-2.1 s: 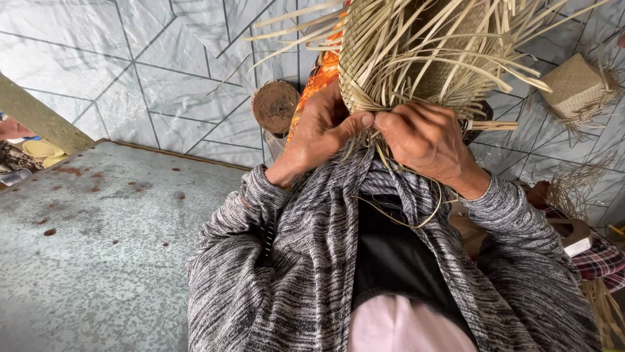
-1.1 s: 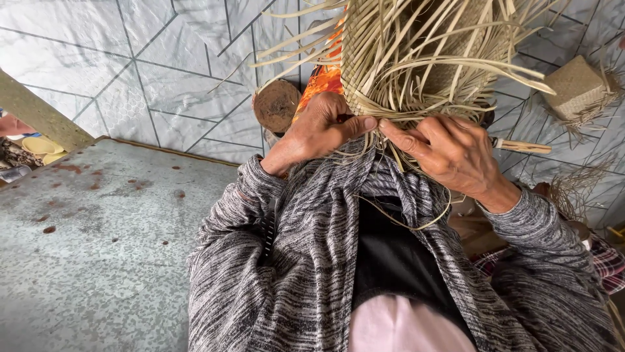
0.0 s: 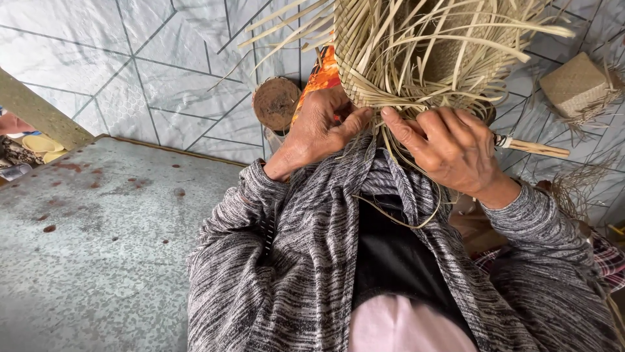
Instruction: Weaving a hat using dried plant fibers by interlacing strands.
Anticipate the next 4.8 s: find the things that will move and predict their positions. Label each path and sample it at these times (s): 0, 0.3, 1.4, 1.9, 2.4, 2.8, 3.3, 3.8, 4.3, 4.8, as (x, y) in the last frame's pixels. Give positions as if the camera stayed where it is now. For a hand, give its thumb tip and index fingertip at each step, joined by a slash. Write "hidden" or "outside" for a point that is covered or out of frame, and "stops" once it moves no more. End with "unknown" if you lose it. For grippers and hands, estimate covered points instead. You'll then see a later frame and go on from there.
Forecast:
partly woven straw hat: (420, 51) (421, 51) (423, 51) (423, 52) (424, 52) (429, 50) stops
wooden-handled weaving tool: (525, 147) (516, 140) (499, 132) (503, 126) (506, 124) (496, 122) stops
left hand: (371, 110)/(356, 123) (369, 111)/(360, 127) (368, 107)/(362, 134) (369, 107)/(363, 127) (375, 112)/(349, 139) (356, 106)/(361, 99) (360, 112)/(367, 112) (365, 111)/(368, 108) (361, 108)/(369, 106) (366, 109)/(363, 114)
right hand: (410, 110)/(385, 112) (403, 122)/(378, 109) (398, 112)/(377, 116) (396, 107)/(381, 110) (396, 106)/(375, 106) (393, 105)/(385, 104) (394, 104)/(393, 102) (395, 103)/(394, 102) (393, 102)/(392, 101) (398, 104)/(394, 102)

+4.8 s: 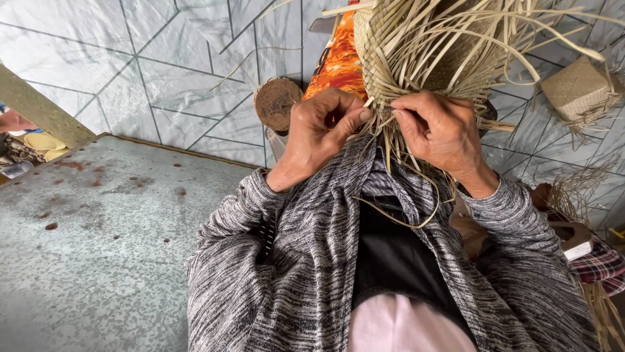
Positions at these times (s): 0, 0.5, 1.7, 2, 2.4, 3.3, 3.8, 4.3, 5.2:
partly woven straw hat: (432, 53) (430, 54) (426, 54) (427, 54) (431, 52) (432, 54) (433, 55) (436, 59) (434, 71)
wooden-handled weaving tool: (492, 125) (491, 126) (483, 125) (481, 125) (484, 127) (487, 131) (490, 131) (499, 138) (538, 172)
left hand: (367, 111)/(364, 116) (365, 111)/(363, 116) (359, 112)/(359, 119) (361, 112)/(361, 120) (365, 106)/(365, 114) (369, 106)/(365, 109) (377, 107)/(365, 99) (381, 119)/(370, 128) (370, 119)/(350, 137)
right hand: (398, 106)/(394, 105) (391, 105)/(380, 105) (392, 104)/(386, 103) (390, 104)/(385, 102) (393, 105)/(388, 103) (390, 105)/(385, 106) (394, 106)/(387, 108) (404, 114)/(390, 111) (458, 131)/(427, 117)

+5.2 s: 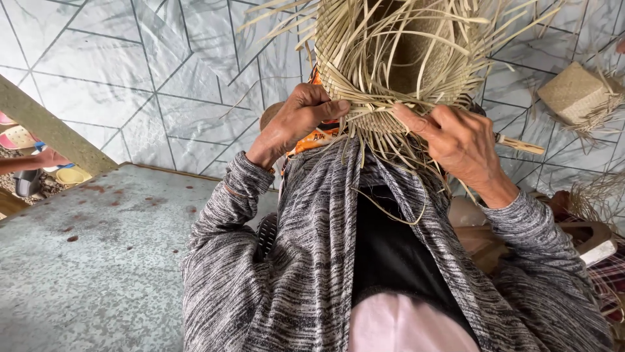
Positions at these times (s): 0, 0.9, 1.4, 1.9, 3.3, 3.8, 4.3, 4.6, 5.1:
partly woven straw hat: (400, 61) (405, 51) (411, 49) (407, 48) (408, 47) (409, 45) (411, 47) (414, 47) (418, 40)
wooden-handled weaving tool: (512, 143) (535, 149) (520, 128) (563, 130) (489, 113) (486, 115) (478, 108) (481, 111) (477, 107)
left hand: (348, 108)/(332, 127) (349, 97)/(326, 110) (356, 98)/(337, 113) (354, 95)/(326, 113) (362, 104)/(336, 127) (356, 91)/(347, 121) (359, 93)/(353, 121) (370, 99)/(361, 124) (351, 90)/(360, 90)
right hand: (434, 116)/(402, 104) (466, 104)/(465, 96) (413, 89)/(420, 95) (462, 72)/(459, 82) (394, 104)/(372, 103) (386, 104)/(361, 101) (385, 101)/(381, 105) (381, 101)/(375, 109) (383, 91)/(383, 97)

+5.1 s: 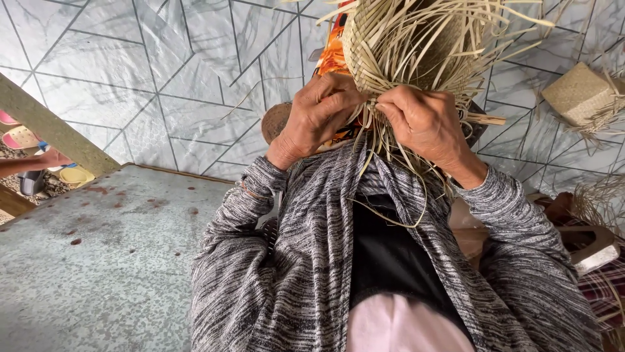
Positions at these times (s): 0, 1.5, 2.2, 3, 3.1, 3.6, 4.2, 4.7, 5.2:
partly woven straw hat: (422, 51) (419, 52) (417, 53) (413, 53) (411, 53) (415, 55) (415, 56) (409, 61) (405, 60)
wooden-handled weaving tool: (481, 118) (472, 116) (471, 119) (471, 120) (470, 122) (478, 123) (489, 137) (518, 157) (572, 172)
left hand: (353, 100)/(362, 101) (326, 187)/(324, 184) (353, 103)/(351, 108) (361, 103)/(351, 89) (365, 99)/(348, 93) (368, 109)/(359, 115) (368, 115)/(357, 124) (366, 105)/(366, 125) (355, 95)/(345, 118)
right hand: (386, 100)/(386, 106) (377, 100)/(379, 102) (380, 102)/(383, 101) (374, 103)/(381, 104) (369, 105)/(377, 108) (380, 108)/(378, 108) (404, 119)/(375, 110) (453, 117)/(410, 113) (524, 90)/(523, 70)

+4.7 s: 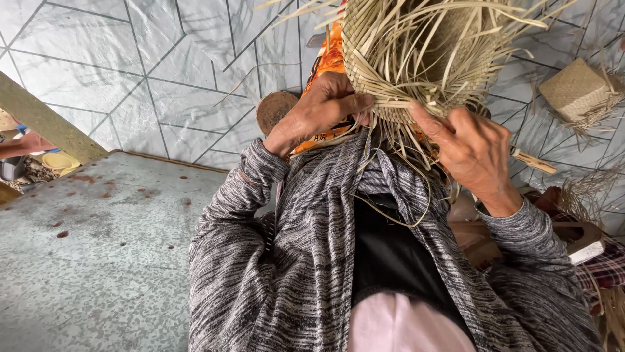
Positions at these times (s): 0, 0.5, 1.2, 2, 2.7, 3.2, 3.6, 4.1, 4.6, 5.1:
partly woven straw hat: (422, 55) (416, 52) (422, 52) (417, 50) (424, 47) (423, 46) (428, 44) stops
wooden-handled weaving tool: (527, 159) (578, 175) (527, 132) (512, 123) (497, 115) (494, 112) (494, 103) (493, 106) stops
left hand: (376, 101)/(373, 121) (364, 89)/(352, 113) (366, 94)/(354, 116) (374, 99)/(355, 117) (366, 91)/(354, 119) (363, 91)/(356, 120) (372, 92)/(366, 116) (354, 79)/(370, 98) (356, 94)/(361, 101) (326, 74)/(330, 80)
right hand: (462, 114)/(420, 110) (534, 88)/(536, 68) (427, 108)/(394, 100) (407, 107)/(379, 95) (401, 102)/(376, 94) (393, 98)/(376, 98) (392, 95)/(391, 100) (397, 86)/(397, 87) (396, 85)/(393, 85) (388, 89)/(395, 84)

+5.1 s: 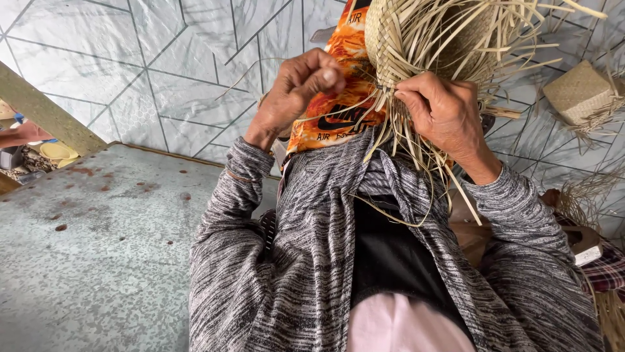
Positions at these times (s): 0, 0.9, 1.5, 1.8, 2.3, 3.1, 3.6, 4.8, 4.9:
partly woven straw hat: (439, 43) (441, 44) (447, 41) (448, 40) (450, 41) (447, 41) (452, 31) (448, 35) (448, 36)
left hand: (333, 74)/(337, 80) (373, 97)/(381, 101) (375, 108)/(382, 95) (373, 87)/(388, 80) (336, 109)/(341, 109) (358, 96)/(368, 97) (366, 92)/(363, 96) (381, 88)/(383, 88) (379, 88)/(381, 88)
right hand: (395, 90)/(403, 85) (401, 90)/(405, 91) (405, 83)/(412, 81) (403, 84)/(409, 83) (400, 83)/(405, 80) (396, 87)/(403, 79) (402, 84)/(402, 83) stops

